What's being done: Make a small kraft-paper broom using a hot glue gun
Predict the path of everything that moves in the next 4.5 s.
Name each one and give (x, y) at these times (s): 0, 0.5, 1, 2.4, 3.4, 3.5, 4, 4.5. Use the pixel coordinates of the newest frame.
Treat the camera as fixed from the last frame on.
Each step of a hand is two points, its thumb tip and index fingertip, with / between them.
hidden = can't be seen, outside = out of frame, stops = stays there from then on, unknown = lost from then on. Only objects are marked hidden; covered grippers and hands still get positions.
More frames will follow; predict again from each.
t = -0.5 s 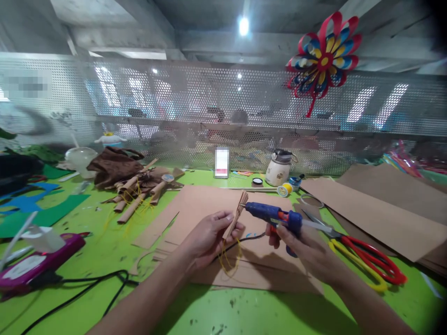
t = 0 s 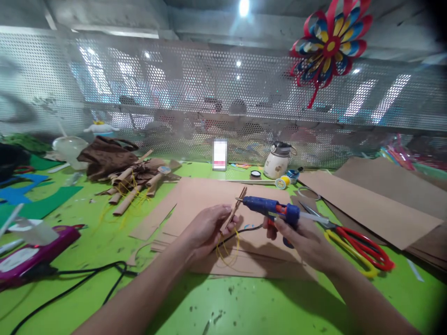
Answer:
blue hot glue gun: (275, 209) (275, 208) (273, 206) (275, 205) (276, 204) (274, 206) (279, 201) (282, 198)
right hand: (274, 221)/(272, 237) (275, 220)/(271, 234) (273, 217)/(268, 228) (275, 214)/(273, 231) (276, 211)/(276, 229) (274, 214)/(275, 233) (279, 208)/(279, 227) (282, 204)/(281, 222)

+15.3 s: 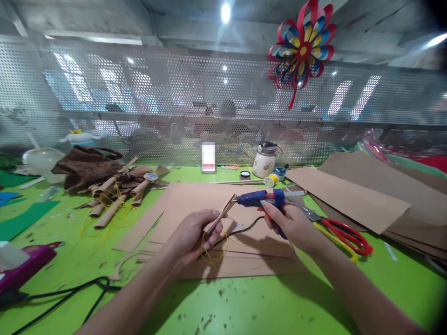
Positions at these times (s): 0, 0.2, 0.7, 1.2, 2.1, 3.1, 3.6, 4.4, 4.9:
blue hot glue gun: (264, 199) (263, 201) (268, 196) (268, 195) (272, 191) (268, 196) (278, 188) (244, 198) (243, 211)
left hand: (219, 214)/(222, 222) (218, 214)/(222, 221) (219, 214)/(222, 220) (219, 214)/(221, 220) (221, 213)/(220, 222) (220, 214)/(220, 221) (221, 215)/(218, 224) (215, 210)/(217, 212) (229, 211)/(227, 214)
right hand: (264, 203)/(272, 227) (262, 206)/(271, 230) (265, 202)/(272, 227) (266, 201)/(272, 225) (268, 196)/(274, 218) (265, 202)/(273, 223) (273, 191)/(274, 207) (252, 203)/(251, 193) (243, 197)/(239, 199)

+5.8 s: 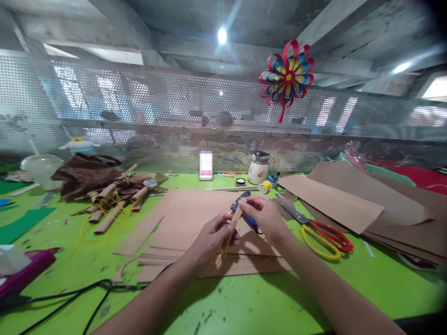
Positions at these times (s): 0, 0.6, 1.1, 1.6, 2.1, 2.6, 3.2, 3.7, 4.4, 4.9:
folded kraft-paper broom with yellow string: (231, 226) (228, 230) (226, 233) (226, 233) (224, 234) (226, 234) (226, 236) (231, 236) (236, 229) (236, 226)
left hand: (238, 224)/(238, 224) (238, 223)/(236, 227) (235, 223)/(233, 229) (236, 226)/(233, 229) (232, 226)/(231, 227) (233, 229)/(232, 229) (232, 231)/(233, 229) (237, 232)/(237, 236) (236, 228)/(242, 239) (240, 234)/(235, 241)
right hand: (241, 204)/(239, 207) (233, 210)/(235, 215) (231, 217)/(234, 204) (233, 218)/(237, 196) (230, 220)/(234, 201) (231, 221)/(234, 200) (234, 209)/(237, 201) (238, 210)/(238, 200) (244, 205)/(244, 194) (245, 204)/(246, 194)

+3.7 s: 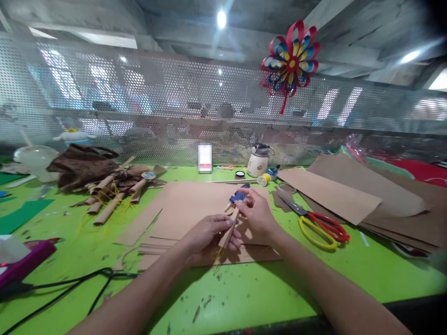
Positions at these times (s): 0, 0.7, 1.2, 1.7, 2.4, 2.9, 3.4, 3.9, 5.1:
folded kraft-paper broom with yellow string: (230, 227) (235, 220) (235, 218) (235, 216) (236, 213) (233, 205) (230, 197) (228, 196) (232, 202)
left hand: (235, 223)/(235, 227) (234, 219)/(241, 229) (238, 225)/(233, 231) (237, 223)/(232, 228) (236, 223)/(232, 226) (226, 213)/(235, 216) (221, 210)/(232, 211) (222, 207)/(229, 211) (231, 213)/(236, 214)
right hand: (236, 202)/(237, 192) (242, 197)/(243, 186) (243, 196)/(245, 186) (243, 195)/(244, 185) (245, 193)/(245, 187) (250, 189)/(249, 185) (248, 189)/(250, 197) (242, 197)/(242, 191) (228, 211)/(227, 212)

